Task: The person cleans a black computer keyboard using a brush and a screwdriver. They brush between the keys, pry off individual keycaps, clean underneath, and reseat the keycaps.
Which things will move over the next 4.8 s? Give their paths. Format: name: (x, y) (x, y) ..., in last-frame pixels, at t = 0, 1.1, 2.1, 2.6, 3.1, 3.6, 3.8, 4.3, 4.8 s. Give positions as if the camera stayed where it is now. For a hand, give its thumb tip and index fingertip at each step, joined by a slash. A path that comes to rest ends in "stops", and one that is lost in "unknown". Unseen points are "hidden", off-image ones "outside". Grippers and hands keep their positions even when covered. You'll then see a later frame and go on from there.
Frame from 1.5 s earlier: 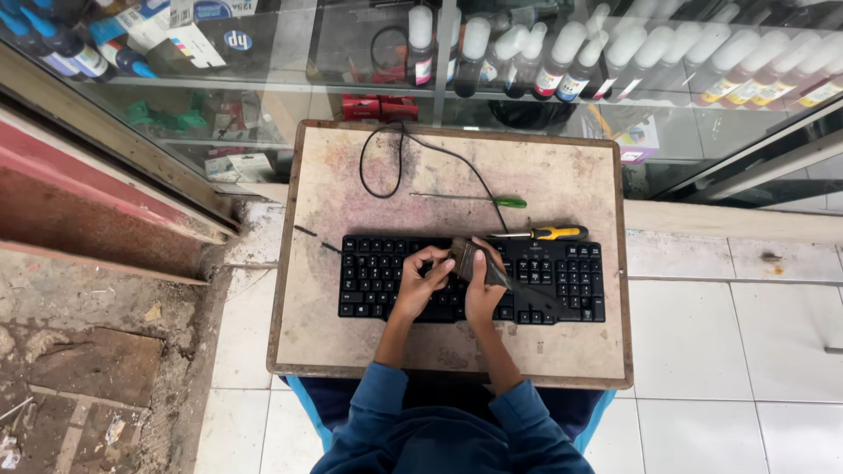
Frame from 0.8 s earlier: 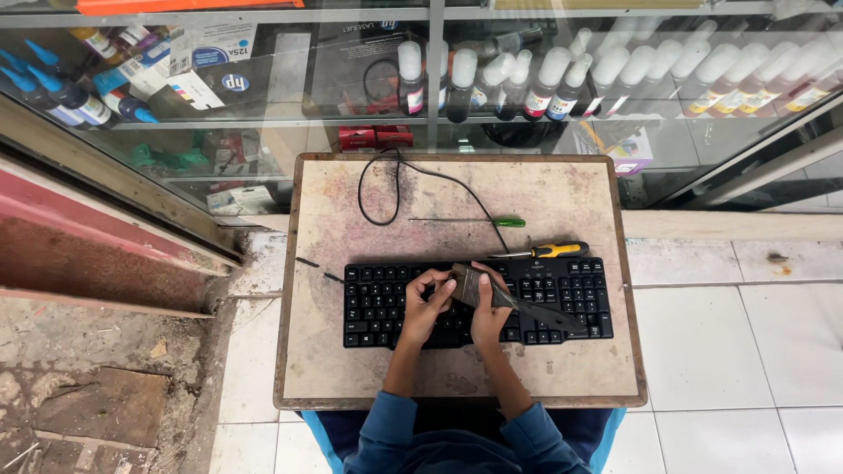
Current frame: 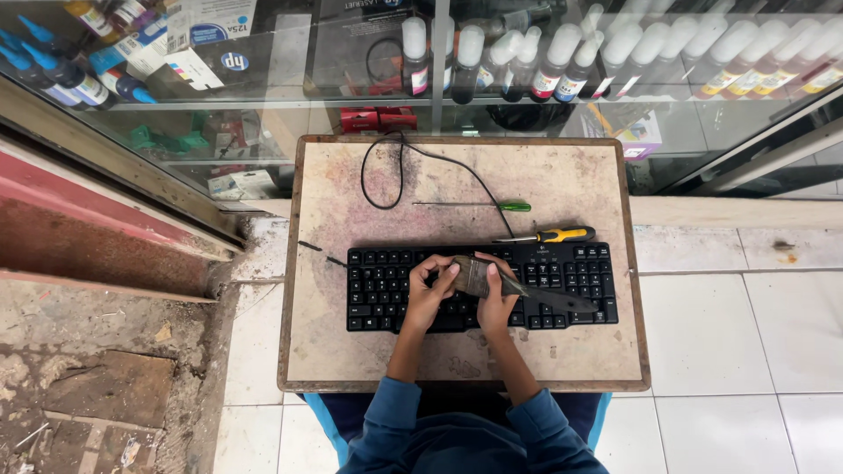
dark-handled paintbrush: (516, 287) (513, 285) (507, 303) (508, 299) (504, 301) (510, 298) (509, 305) (501, 289) (507, 286)
left hand: (457, 266)/(459, 263) (455, 266)/(457, 266) (454, 267)/(455, 265) (465, 276)/(461, 266) (464, 274)/(458, 266) (465, 276)/(462, 270) (457, 269)/(457, 264) (466, 277)/(461, 268) (464, 275)/(451, 280)

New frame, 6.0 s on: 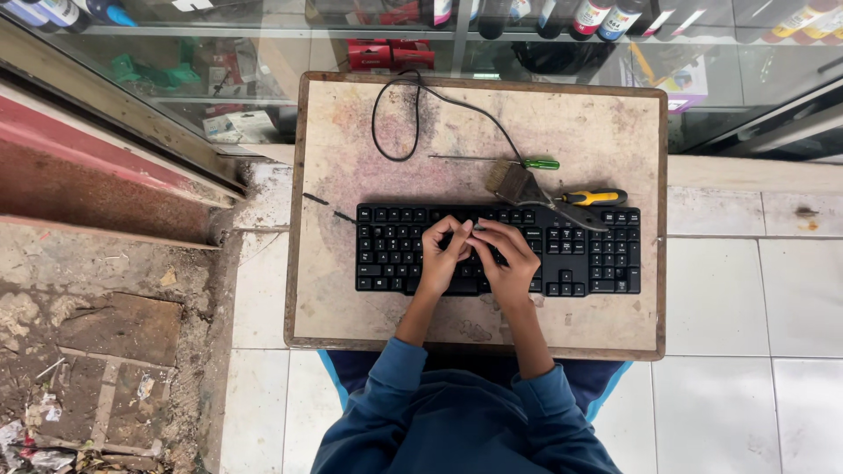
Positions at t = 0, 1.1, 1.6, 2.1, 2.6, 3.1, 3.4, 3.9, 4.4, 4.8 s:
black keycap: (472, 229) (432, 214) (431, 214) (437, 216) (437, 216) hidden hidden hidden hidden hidden
black keycap: hidden hidden hidden hidden hidden (439, 234) (440, 235) (461, 231) stops
left hand: (470, 223)/(469, 243) (371, 217)/(393, 223) (371, 216)/(391, 221) (374, 216)/(391, 220) (385, 228)/(389, 215) (416, 217)/(455, 194) (425, 220)/(457, 200) (447, 228)/(473, 226) (457, 236)/(473, 229) (453, 235)/(471, 228)
right hand: (472, 235)/(475, 231) (434, 220)/(432, 204) (433, 218)/(433, 217) (436, 222)/(436, 205) (438, 216)/(447, 201) (451, 237)/(447, 227) (448, 234)/(443, 233) (473, 230)/(464, 231) (530, 205)/(543, 192) (538, 222)/(550, 213)

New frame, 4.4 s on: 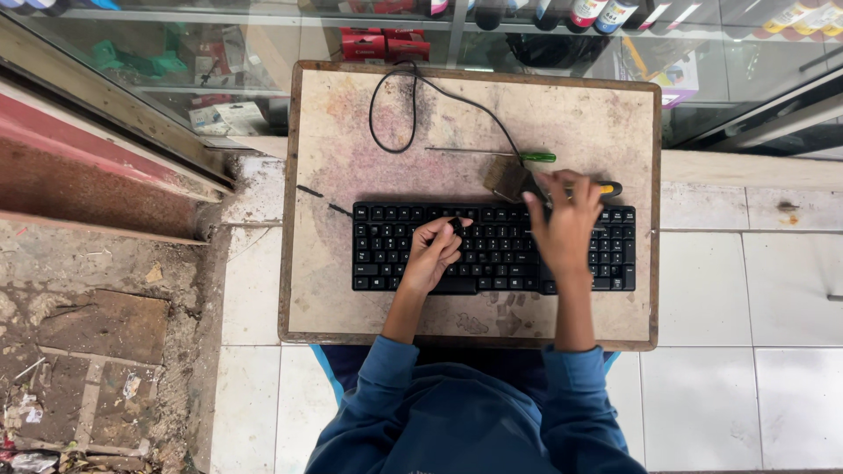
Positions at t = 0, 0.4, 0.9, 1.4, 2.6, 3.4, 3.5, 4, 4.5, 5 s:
dark-handled paintbrush: (529, 188) (536, 201) (570, 235) (576, 244) (514, 256) (541, 241) (551, 245) (539, 241) (540, 246) (528, 225)
left hand: (453, 227)/(469, 220) (450, 226)/(467, 219) (453, 231)/(466, 215) (445, 225)/(463, 214) (452, 227)/(455, 225) (466, 240)/(470, 236) (467, 239)/(470, 235) (457, 237)/(462, 234) (457, 235)/(462, 233) (467, 245)/(459, 240)
right hand: (526, 195)/(540, 182) (534, 213)/(546, 203) (573, 247)/(585, 237) (547, 224)/(549, 217) (487, 247)/(482, 238) (503, 242)/(515, 233) (518, 234)/(529, 229) (518, 234)/(528, 234) (524, 238)/(523, 237) (517, 233)/(518, 211)

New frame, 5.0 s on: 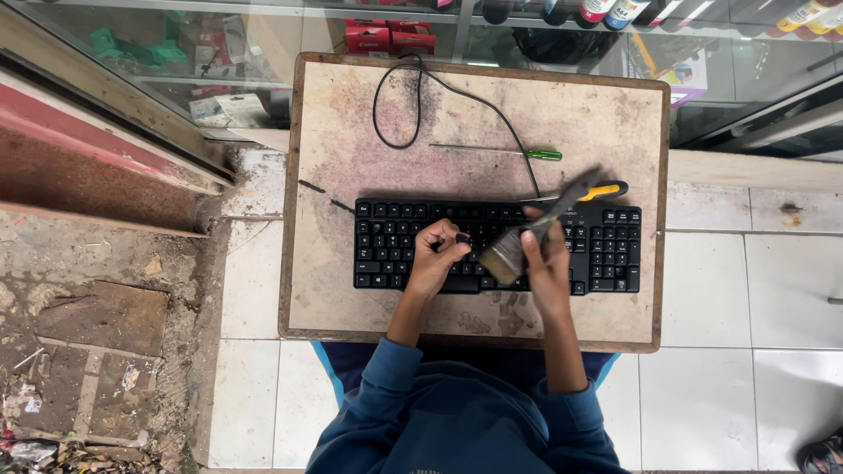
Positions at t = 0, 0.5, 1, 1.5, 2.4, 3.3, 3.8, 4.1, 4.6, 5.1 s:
black keycap: (464, 238) (476, 248) (482, 248) (488, 237) (481, 210) stops
left hand: (473, 244)/(464, 239) (488, 262)/(476, 251) (491, 257)/(482, 252) (429, 216)/(464, 231) (348, 223)/(375, 228) (351, 222)/(377, 228) (352, 221)/(377, 229) (352, 220)/(377, 228) (354, 222)/(378, 228) (358, 219)/(378, 221)
right hand: (524, 234)/(526, 211) (511, 244)/(497, 222) (486, 261)/(481, 239) (483, 243)/(492, 222) (480, 213)/(486, 190) (480, 220)/(487, 195) (475, 217)/(480, 197) (476, 215)/(475, 209) (476, 221)/(478, 194) (478, 217)/(475, 204)

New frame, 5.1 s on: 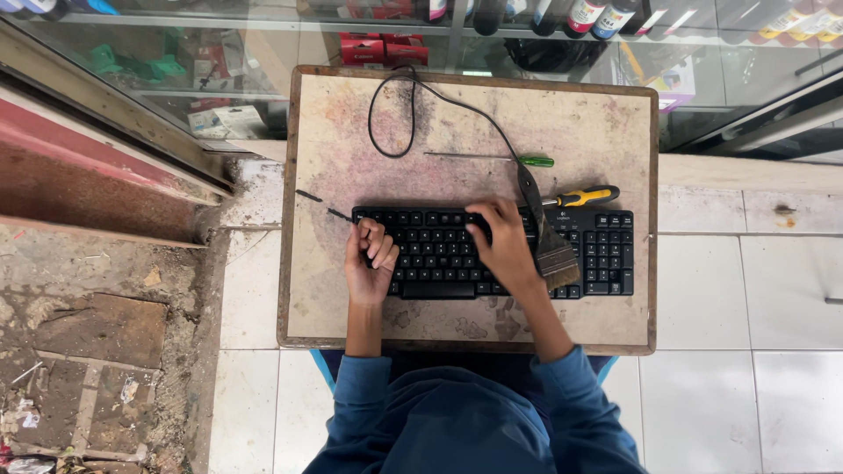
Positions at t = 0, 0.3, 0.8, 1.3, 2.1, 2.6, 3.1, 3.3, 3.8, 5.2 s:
dark-handled paintbrush: (543, 226) (543, 226) (543, 226) (543, 226) (564, 255) (551, 231) (520, 257) (527, 269) (528, 264) (554, 234)
black keycap: hidden (439, 250) (455, 248) (473, 253) (457, 238) (457, 237) (464, 242) (456, 242) (454, 243) (468, 243)
left hand: (354, 227)/(373, 228) (397, 222)/(431, 208) (431, 220)/(465, 213) (468, 259)/(477, 251) (455, 243)/(463, 227) (454, 238)/(468, 229) (467, 244)/(472, 242) (463, 244)/(465, 248) (460, 244)/(461, 251) (472, 249)/(473, 235)
right hand: (471, 223)/(468, 210) (450, 254)/(448, 240) (451, 252)/(463, 228) (478, 258)/(475, 238) (565, 251)/(573, 251) (528, 223)/(525, 218) (492, 247)/(491, 239) (504, 257)/(492, 260) (504, 251)/(492, 258) (542, 234)/(550, 248)

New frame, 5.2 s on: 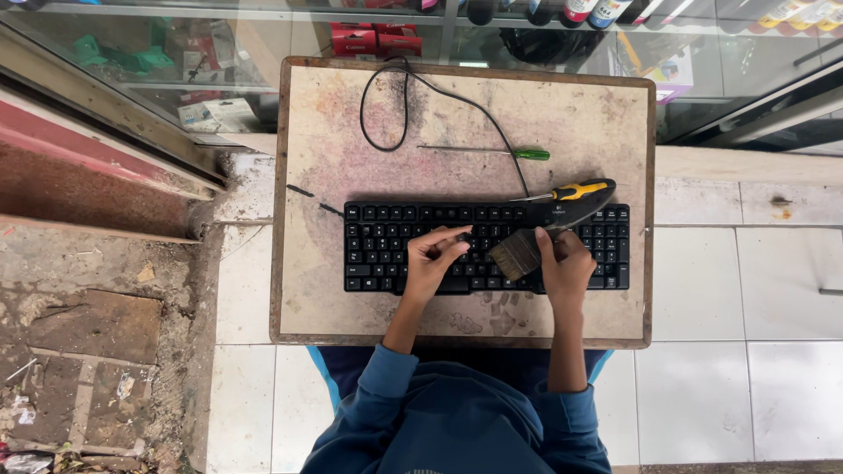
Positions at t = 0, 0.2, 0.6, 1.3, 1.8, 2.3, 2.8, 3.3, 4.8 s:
black keycap: (464, 238) (464, 234) (468, 241) (463, 222) (453, 215) (454, 214) (456, 214) hidden hidden
black keycap: hidden hidden hidden hidden hidden hidden hidden (417, 260) (448, 232)
left hand: (468, 244)/(469, 231) (467, 242)/(468, 222) (462, 246)/(472, 228) (401, 228)/(423, 212) (386, 228)/(417, 214) (391, 229)/(421, 216) (392, 227)/(422, 215) (390, 228)/(426, 213) (447, 239)/(455, 222)
right hand: (539, 229)/(547, 243) (549, 228)/(567, 228) (473, 242)/(472, 227) (463, 228)/(464, 207) (452, 218)/(449, 209) (453, 220)/(456, 211) (457, 220)/(458, 197) (417, 272)/(418, 252) (502, 242)/(553, 222)

